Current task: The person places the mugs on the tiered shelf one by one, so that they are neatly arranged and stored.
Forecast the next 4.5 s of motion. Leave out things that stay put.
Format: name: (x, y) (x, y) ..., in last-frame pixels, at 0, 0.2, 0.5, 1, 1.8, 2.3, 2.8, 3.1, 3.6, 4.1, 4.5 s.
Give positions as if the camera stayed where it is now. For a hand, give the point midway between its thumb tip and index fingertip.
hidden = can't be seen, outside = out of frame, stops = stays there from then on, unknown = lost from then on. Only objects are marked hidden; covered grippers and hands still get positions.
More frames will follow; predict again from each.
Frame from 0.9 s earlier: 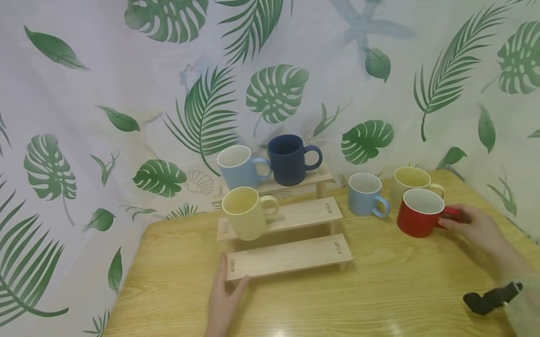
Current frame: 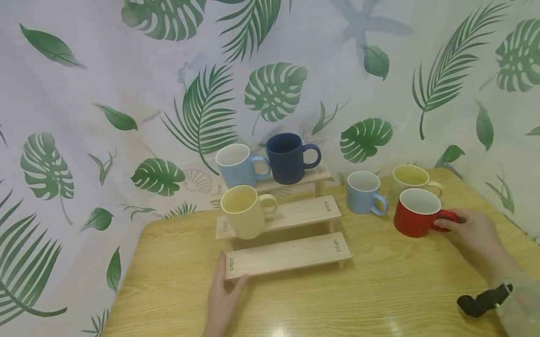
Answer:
red mug with white interior: (417, 213) (413, 216) (406, 221) (394, 217) (355, 206) (317, 201) (301, 201) stops
right hand: (428, 214) (425, 217) (419, 220) (412, 216) (376, 202) (340, 195) (324, 192) (321, 192) (320, 192) (323, 192) (341, 185)

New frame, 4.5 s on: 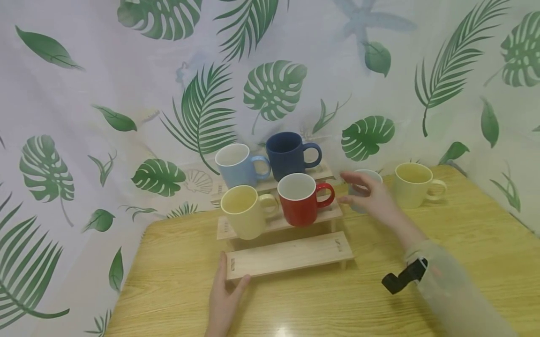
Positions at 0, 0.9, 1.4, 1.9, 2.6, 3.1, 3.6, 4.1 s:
light blue mug: (364, 188) (364, 188) (364, 188) (362, 191) (361, 191) (362, 194) (365, 202) (368, 211)
right hand: (342, 184) (372, 186) (372, 190) (372, 193) (375, 202) (377, 202) (385, 210) (393, 215)

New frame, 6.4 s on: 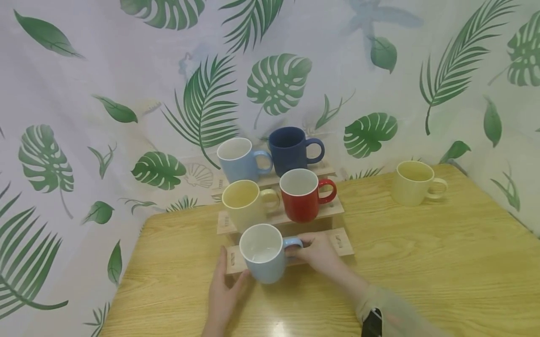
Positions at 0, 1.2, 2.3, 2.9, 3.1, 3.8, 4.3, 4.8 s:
light blue mug: (263, 254) (252, 254) stops
right hand: (292, 243) (281, 244) (281, 244) (284, 240) (288, 239) (322, 239) (359, 227) (386, 200)

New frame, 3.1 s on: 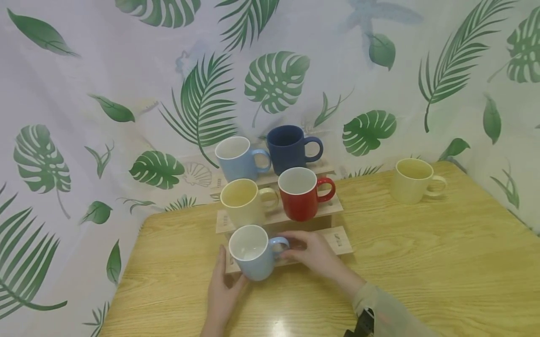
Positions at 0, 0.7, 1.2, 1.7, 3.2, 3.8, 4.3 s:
right hand: (286, 238) (321, 238) (358, 226) (385, 198) (419, 182) (418, 191) (414, 197)

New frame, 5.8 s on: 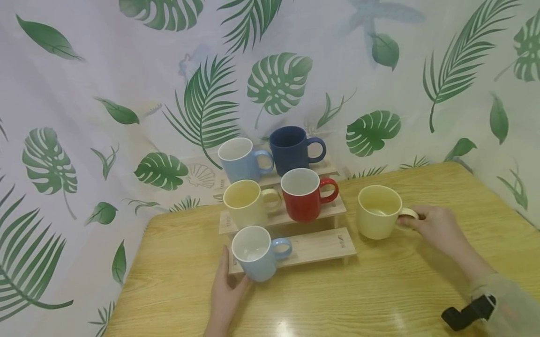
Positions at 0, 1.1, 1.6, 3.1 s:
pale yellow mug: (378, 213) (330, 238) (314, 244) (314, 242)
right hand: (397, 218) (353, 232) (341, 235) (342, 231)

